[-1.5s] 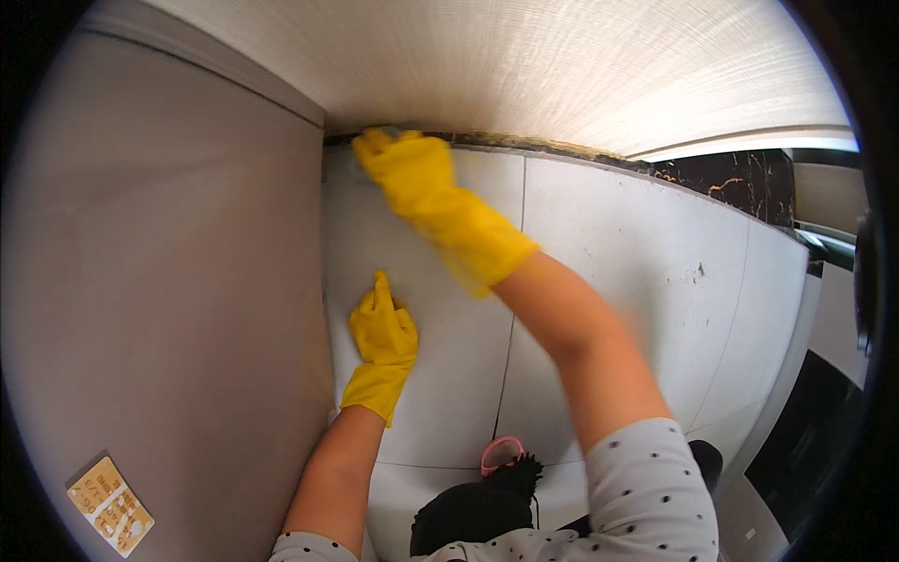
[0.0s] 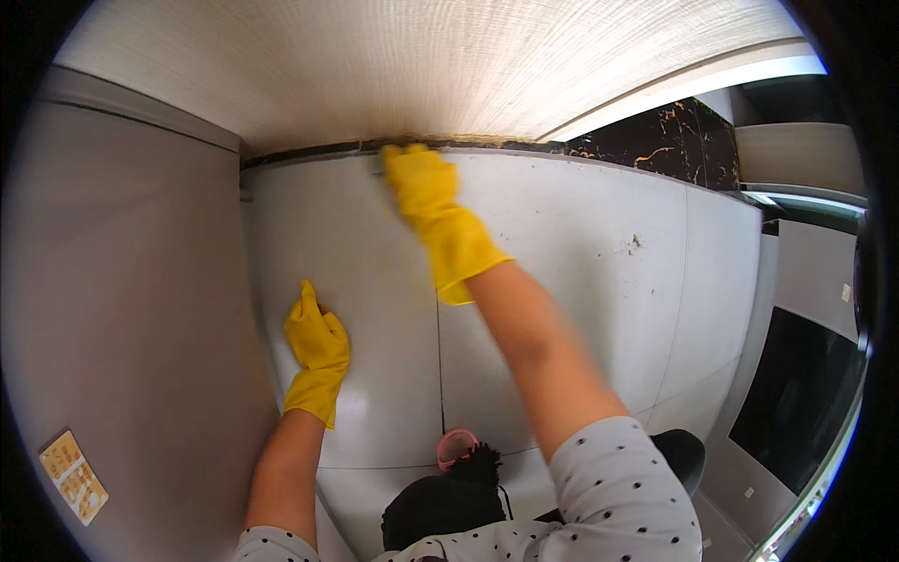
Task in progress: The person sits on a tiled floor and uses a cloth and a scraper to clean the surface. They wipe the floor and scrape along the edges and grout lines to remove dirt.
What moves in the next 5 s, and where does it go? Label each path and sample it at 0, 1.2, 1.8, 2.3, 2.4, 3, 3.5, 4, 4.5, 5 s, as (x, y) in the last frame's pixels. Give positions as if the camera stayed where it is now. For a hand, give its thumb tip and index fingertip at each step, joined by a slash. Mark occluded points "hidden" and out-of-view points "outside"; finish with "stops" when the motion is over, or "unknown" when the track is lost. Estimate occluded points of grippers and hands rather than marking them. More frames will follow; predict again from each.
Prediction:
green cleaning cloth: (385, 164) (483, 282) (562, 232) (574, 271) (554, 299) (607, 315) (634, 304) (544, 306) (558, 317) (558, 317)
small red-handled scraper: hidden hidden (328, 292) (367, 345) (403, 387) (432, 394) (459, 401) (455, 298) (548, 216) (542, 160)
left hand: (324, 313)/(308, 280) (326, 305)/(314, 278) (326, 290)/(318, 270) (373, 343)/(366, 322) (408, 382)/(403, 362) (533, 441)/(544, 421) (476, 402)/(467, 376) (451, 275)/(467, 264) (521, 278)/(485, 231) (514, 339)/(482, 256)
right hand: (394, 172)/(392, 155) (477, 297)/(486, 285) (550, 239)/(562, 228) (579, 286)/(587, 275) (566, 315)/(569, 302) (615, 314)/(609, 307) (652, 298)/(639, 290) (547, 318)/(547, 282) (550, 220)/(535, 219) (542, 158)/(541, 175)

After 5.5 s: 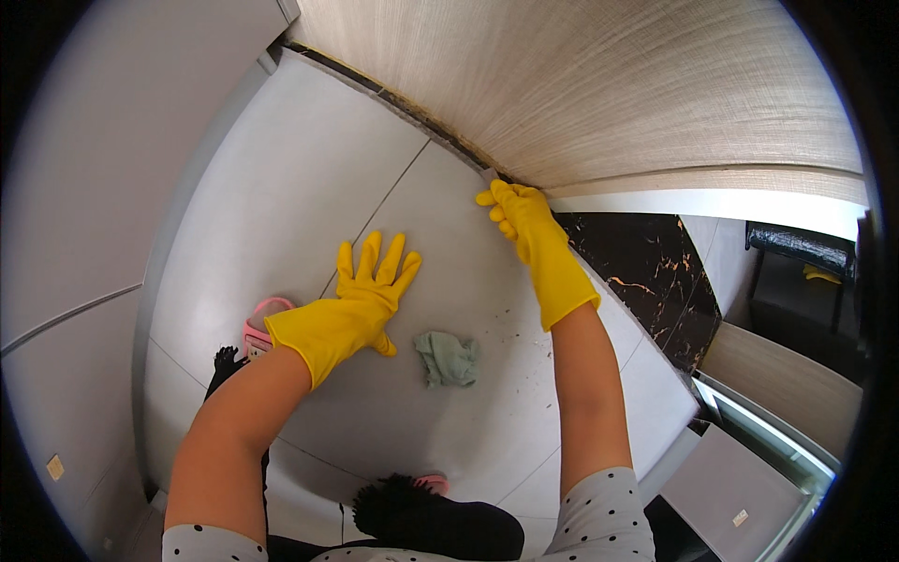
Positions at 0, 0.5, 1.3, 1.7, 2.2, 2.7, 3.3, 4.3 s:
small red-handled scraper: (493, 181) (496, 183) (428, 186) (407, 128) (410, 122) (414, 122) (413, 128) (402, 118)
right hand: (496, 181)/(485, 200) (496, 184)/(486, 203) (429, 162)/(406, 168) (402, 125)/(377, 136) (408, 118)/(393, 114) (404, 113)/(388, 113) (411, 121)/(387, 121) (392, 116)/(382, 116)

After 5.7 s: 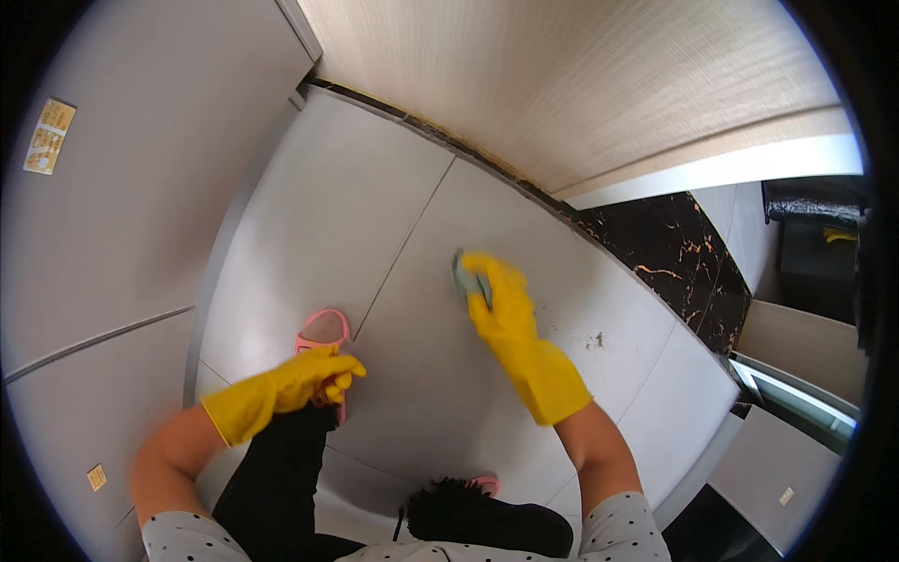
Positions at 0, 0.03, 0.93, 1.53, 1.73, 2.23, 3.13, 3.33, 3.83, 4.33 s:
green cleaning cloth: (471, 278) (456, 252) (489, 174) (471, 165) (474, 162) (587, 252) (611, 368) (625, 394) (626, 418) (602, 418)
small red-handled scraper: (323, 395) (324, 398) (342, 366) (343, 364) (343, 363) (345, 362) (524, 347) (539, 356) (566, 403) (536, 387)
left hand: (356, 359)/(362, 372) (350, 366)/(358, 381) (347, 355)/(369, 363) (345, 353)/(369, 357) (345, 351)/(367, 358) (350, 352)/(371, 356) (556, 362)/(543, 344) (562, 358)/(553, 360) (554, 431)/(583, 378) (538, 411)/(564, 383)
right hand: (468, 291)/(469, 259) (459, 262)/(461, 229) (491, 184)/(499, 164) (471, 186)/(475, 155) (475, 169)/(474, 151) (578, 254)/(588, 234) (606, 376)/(600, 350) (620, 398)/(610, 371) (590, 411)/(596, 373) (581, 402)/(571, 381)

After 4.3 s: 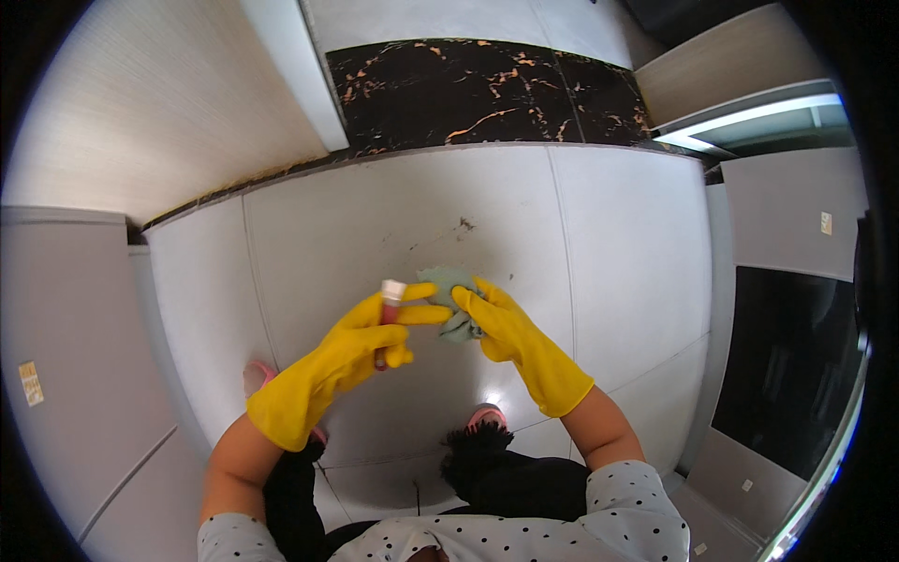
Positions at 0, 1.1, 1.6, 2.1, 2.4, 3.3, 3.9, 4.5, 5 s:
green cleaning cloth: (452, 301) (558, 151) (528, 157) (626, 178) (642, 161) (620, 152) (571, 153) (512, 149) (521, 121)
small red-handled scraper: (389, 315) hidden hidden (575, 334) (556, 336) (549, 332) stops
left hand: (403, 334)/(423, 291) (275, 332)/(276, 309) (276, 332)/(283, 310) (563, 333)/(580, 320) (550, 330)/(566, 317) (546, 331)/(558, 315) stops
right hand: (455, 296)/(441, 283) (553, 156)/(562, 155) (529, 163)/(535, 158) (621, 181)/(626, 178) (639, 160)/(644, 162) (615, 155)/(619, 151) (569, 159)/(574, 154) (515, 162)/(518, 141) (529, 122)/(523, 118)

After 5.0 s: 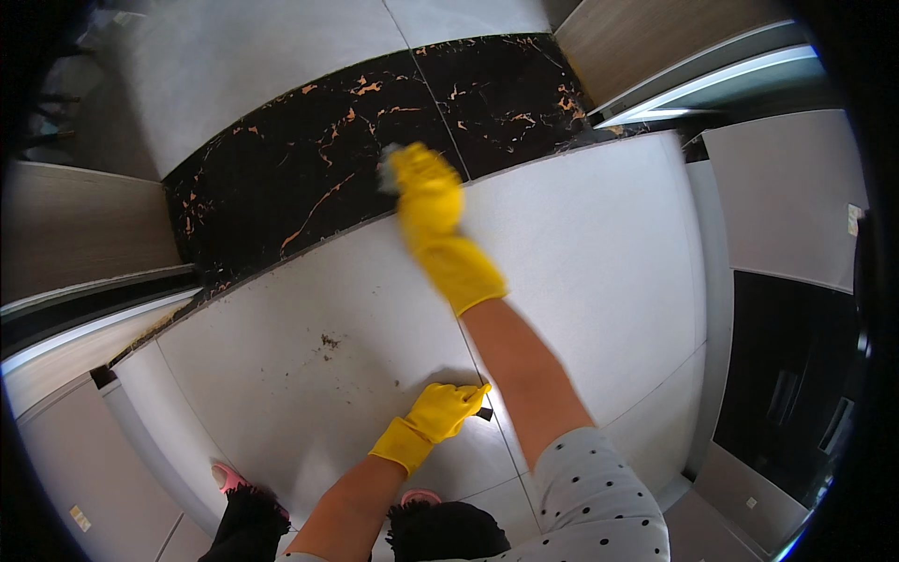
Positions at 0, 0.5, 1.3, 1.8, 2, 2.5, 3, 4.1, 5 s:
green cleaning cloth: (391, 169) (474, 110) (313, 185) (235, 208) (225, 274) (321, 216) (457, 208) (436, 302) (341, 361)
small red-handled scraper: (479, 412) (486, 412) (349, 451) (274, 462) (249, 464) (239, 445) (240, 444) (247, 431) (214, 484)
left hand: (472, 407)/(485, 391) (475, 406)/(492, 388) (470, 416)/(484, 407) (271, 469)/(279, 452) (255, 472)/(259, 453) (241, 455)/(242, 445) (263, 466)/(242, 446) (269, 442)/(257, 433) (219, 487)/(219, 472)
right hand: (401, 167)/(394, 162) (486, 106)/(474, 96) (329, 186)/(320, 169) (250, 209)/(233, 191) (242, 272)/(220, 263) (333, 214)/(322, 205) (456, 218)/(461, 194) (425, 314)/(412, 288) (350, 365)/(343, 336)

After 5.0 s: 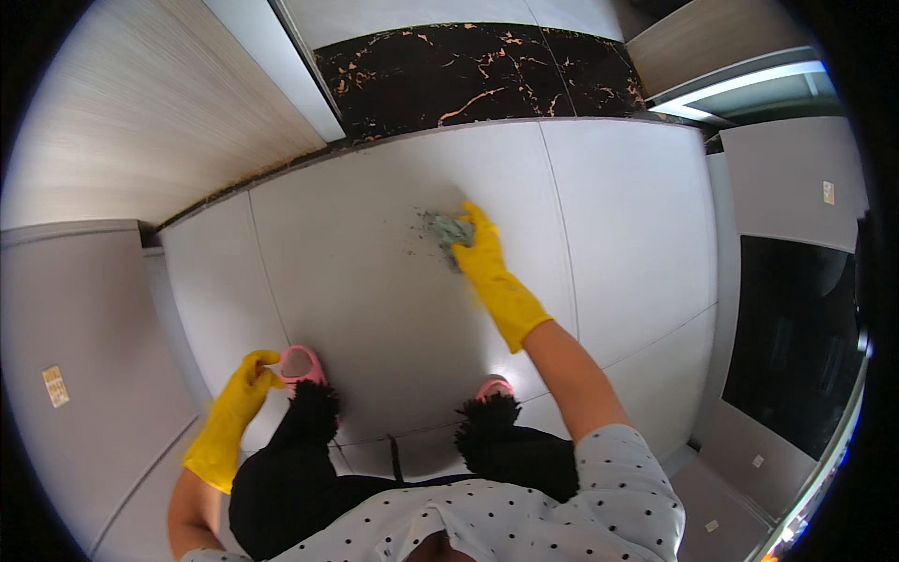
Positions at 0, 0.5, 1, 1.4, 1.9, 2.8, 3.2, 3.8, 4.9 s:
green cleaning cloth: (451, 235) (520, 295) (448, 265) (429, 248) (428, 253) (539, 262) (551, 301) (583, 324) hidden
small red-handled scraper: (264, 370) (303, 358) (341, 346) (343, 341) (338, 338) (323, 328) (334, 333) (329, 333) (237, 369)
left hand: (269, 373)/(274, 355) (352, 359)/(357, 361) (348, 352)/(355, 356) (349, 349)/(355, 355) (343, 348)/(350, 353) (331, 338)/(344, 337) (346, 340)/(355, 342) (338, 343)/(350, 340) (248, 368)/(256, 356)
right hand: (457, 240)/(460, 210) (518, 287)/(525, 281) (445, 277)/(470, 258) (426, 266)/(447, 248) (424, 265)/(449, 249) (530, 272)/(540, 248) (550, 324)/(545, 294) (586, 317)/(591, 311) (356, 310)/(344, 300)

